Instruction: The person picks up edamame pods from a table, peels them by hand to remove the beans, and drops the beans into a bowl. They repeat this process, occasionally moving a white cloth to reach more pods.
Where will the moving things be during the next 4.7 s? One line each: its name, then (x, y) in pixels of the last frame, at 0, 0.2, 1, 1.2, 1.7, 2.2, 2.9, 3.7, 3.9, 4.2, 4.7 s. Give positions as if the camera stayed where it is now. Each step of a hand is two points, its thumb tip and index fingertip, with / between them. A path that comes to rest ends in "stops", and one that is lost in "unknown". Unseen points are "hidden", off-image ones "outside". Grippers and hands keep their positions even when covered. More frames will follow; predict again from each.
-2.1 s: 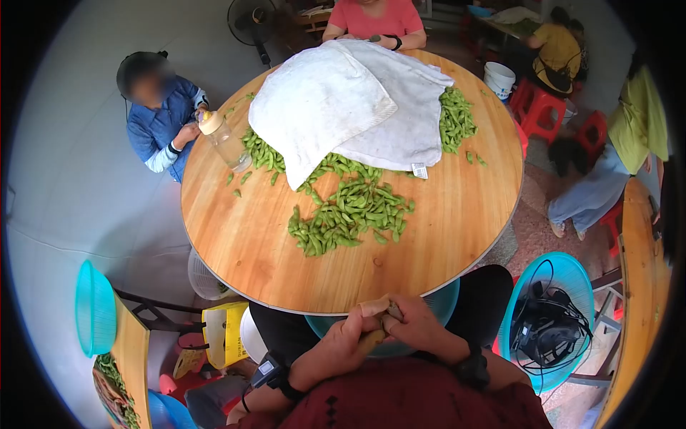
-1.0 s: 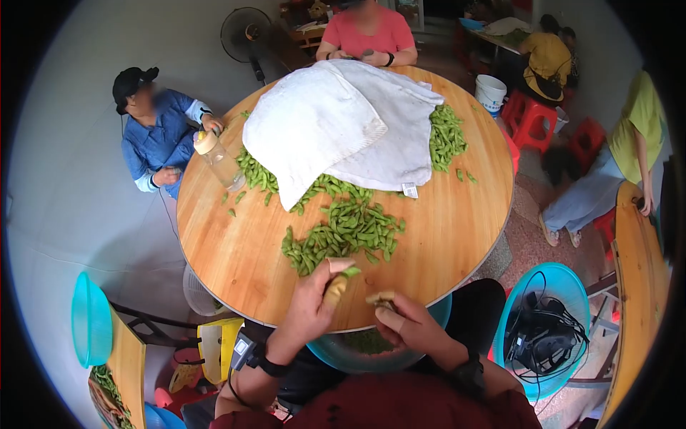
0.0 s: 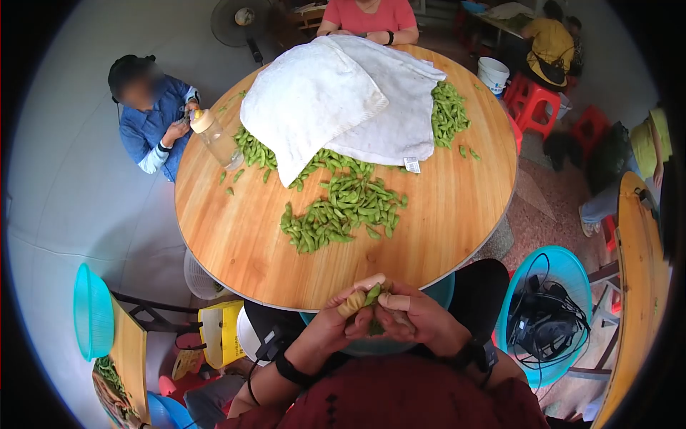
small metal blade: (386, 290) (387, 294) (404, 323) (401, 323) (390, 306) (396, 302) (401, 300) (399, 306) (402, 305) (398, 307) hidden
green edamame pod: (373, 294) (373, 297) (377, 310) (382, 297) (377, 300) (378, 308) (383, 316) (387, 306) (385, 310) (385, 309) hidden
left hand: (360, 294)/(379, 278) (360, 298)/(380, 281) (364, 313)/(373, 301) (372, 309)/(376, 293) (374, 300)/(377, 295) (368, 307)/(373, 300) (373, 325)/(377, 312) (370, 318)/(371, 317) (374, 322)/(371, 323) (369, 329)/(371, 321) (266, 309)/(259, 293)
right hand: (383, 296)/(370, 293) (383, 300)/(365, 293) (389, 304)/(380, 311) (386, 299)/(377, 303) (383, 310)/(386, 307) (380, 307)/(381, 306) (386, 310)/(381, 306) (381, 312)/(376, 302) (385, 315)/(377, 305) (385, 321)/(374, 308) (382, 333)/(373, 322)

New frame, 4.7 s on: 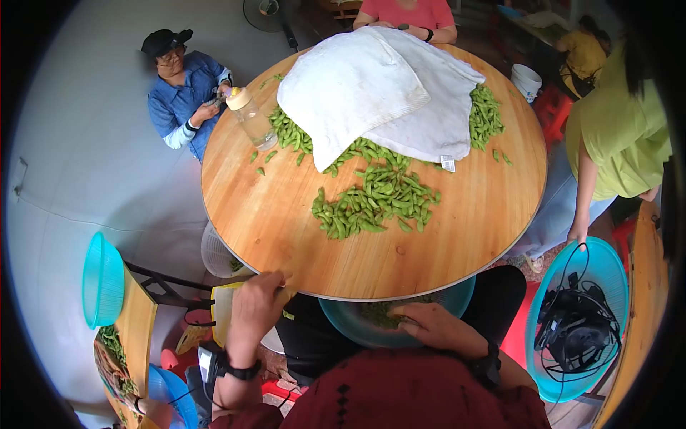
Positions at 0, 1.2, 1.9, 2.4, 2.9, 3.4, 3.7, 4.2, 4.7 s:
small metal blade: hidden (408, 288) (430, 328) (411, 303) (419, 301) (419, 300) (424, 301) (418, 300) (426, 299)
green edamame pod: hidden (397, 279) (414, 296) (400, 295) (409, 304) (410, 304) (401, 299) (389, 301) (401, 314)
left hand: (290, 292)/(285, 275) (386, 286)/(398, 270) (397, 309)/(408, 293) (388, 290)/(393, 290) (394, 315)/(400, 305) (398, 315)/(403, 303) (387, 308)/(393, 298) (379, 314)/(378, 309) (396, 329)/(396, 321)
right hand: (403, 327)/(395, 315) (400, 293)/(394, 287) (414, 302)/(405, 303) (404, 308)/(404, 304) (411, 309)/(413, 292) (413, 306)/(409, 297) (408, 308)/(407, 301) (401, 296)/(405, 286) (409, 307)/(403, 308)

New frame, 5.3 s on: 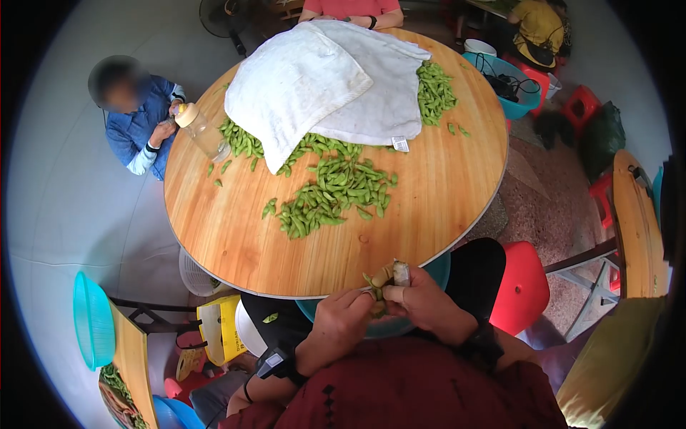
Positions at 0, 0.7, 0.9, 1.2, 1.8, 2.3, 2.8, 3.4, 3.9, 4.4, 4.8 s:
small metal blade: (401, 275) (399, 272) (394, 274) (394, 292) (385, 302) (377, 278) (374, 265) (379, 275) (400, 308) (394, 280) (388, 281)
green edamame pod: hidden hidden hidden hidden hidden hidden (358, 261) (369, 274) (370, 278) (368, 276) (374, 289)
left hand: (371, 308)/(368, 306) (370, 313)/(365, 309) (368, 297)/(368, 303) (362, 301)/(356, 301) (269, 276)/(265, 264) (306, 237)/(305, 225) (350, 271)/(357, 247) (359, 279)/(370, 254) (363, 286)/(368, 269) (360, 285)/(363, 281) (368, 304)/(370, 291)
right hand: (383, 291)/(377, 285) (378, 291)/(373, 280) (379, 290)/(376, 279) (376, 297)/(367, 289) (381, 312)/(374, 303) (370, 287)/(373, 295) (371, 270)/(365, 273) (376, 280)/(366, 272) (378, 282)/(369, 283) (381, 282)/(382, 272) (383, 284)/(381, 271)

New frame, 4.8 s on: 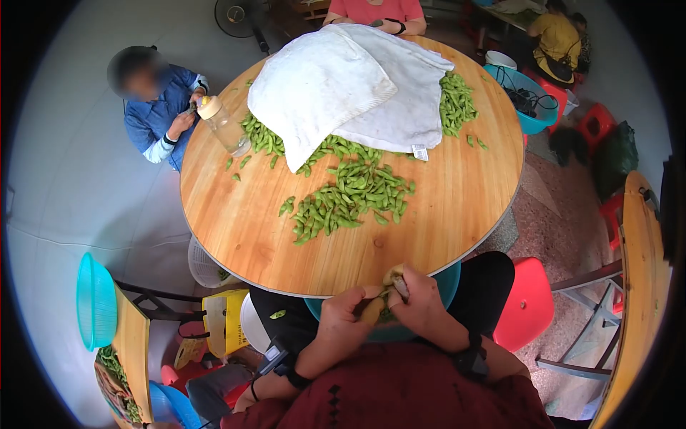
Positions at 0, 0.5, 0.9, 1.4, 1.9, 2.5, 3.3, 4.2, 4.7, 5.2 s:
small metal blade: (400, 286) (402, 296) (403, 303) (405, 259) (410, 275) (410, 279) (411, 284) (415, 288) (415, 286) (409, 289)
green edamame pod: hidden hidden hidden (391, 249) (397, 271) (395, 288) (393, 285) (395, 283) (383, 281) (396, 291)
left hand: (379, 307)/(381, 295) (336, 190)/(337, 179) (349, 184)/(350, 176) (379, 249)/(386, 238) (383, 276)/(390, 266) (388, 287)/(384, 285) (389, 294)/(389, 280) (387, 280)/(390, 283) (387, 290)/(386, 276) (387, 299)/(387, 285)
right hand: (395, 289)/(394, 275) (394, 315)/(390, 307) (396, 313)/(396, 307) (398, 265)/(399, 270) (408, 272)/(409, 267) (402, 296)/(405, 290) (401, 289)/(397, 289) (398, 293)/(403, 288) stops

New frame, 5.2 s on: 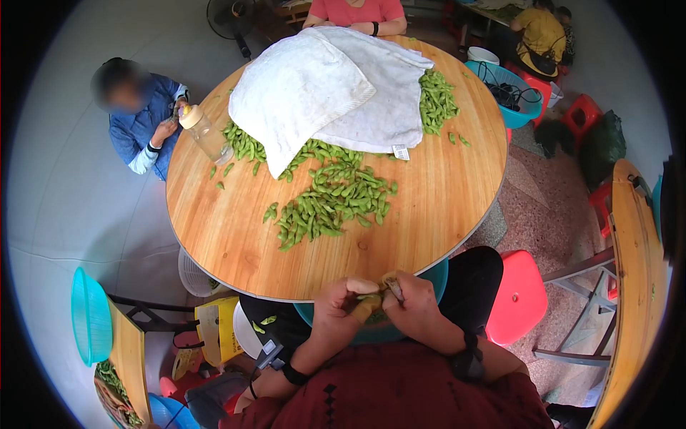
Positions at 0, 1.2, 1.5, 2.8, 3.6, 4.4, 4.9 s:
small metal blade: (394, 290) (391, 291) (388, 293) (375, 271) hidden (390, 294) (379, 306)
green edamame pod: (382, 293) (367, 306) (374, 311) hidden hidden hidden hidden
green edamame pod: hidden hidden hidden (347, 248) (378, 296) (371, 296) (367, 302)
left hand: (372, 301)/(372, 288) (361, 312)/(362, 308) (363, 316)/(366, 308) (337, 251)/(340, 234) (355, 311)/(370, 291) (359, 306)/(363, 294) (366, 323)/(368, 311)
right hand: (385, 297)/(384, 286) (374, 298)/(375, 303) (372, 299)/(372, 307) (371, 274)/(362, 277) (374, 305)/(363, 303) (371, 302)/(380, 287) (372, 314)/(375, 303)

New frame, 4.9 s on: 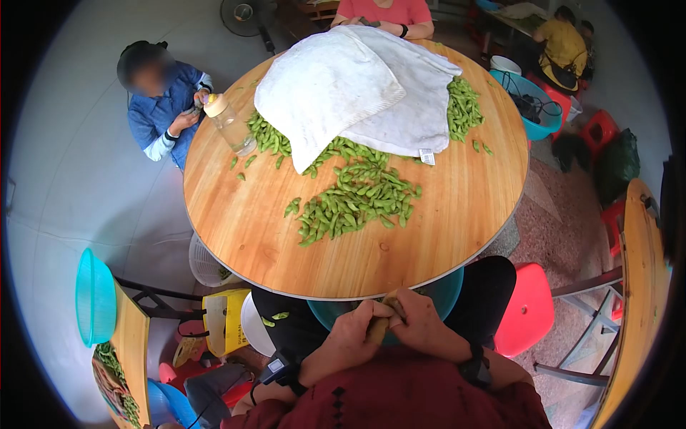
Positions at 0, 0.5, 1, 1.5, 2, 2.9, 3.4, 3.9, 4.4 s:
small metal blade: (398, 308) (392, 306) (387, 303) (399, 281) (413, 316) (409, 293) (396, 308) (396, 315) (400, 315)
green edamame pod: hidden hidden (311, 231) (384, 275) (389, 293) (390, 303) (379, 309) hidden hidden
left hand: (383, 325)/(387, 312) (290, 264)/(282, 256) (306, 244)/(305, 232) (370, 289)/(383, 261) (384, 303)/(391, 285) (381, 310)/(382, 292) (376, 330)/(369, 312) (309, 248)/(307, 236) (265, 286)/(264, 272)
right hand: (391, 316)/(394, 305) (393, 315)/(394, 308) (386, 309)/(382, 308) (395, 288)/(384, 281) (398, 296)/(383, 294) (393, 306)/(396, 300) (383, 321)/(384, 314) (391, 323)/(386, 319) (396, 322)/(387, 317)

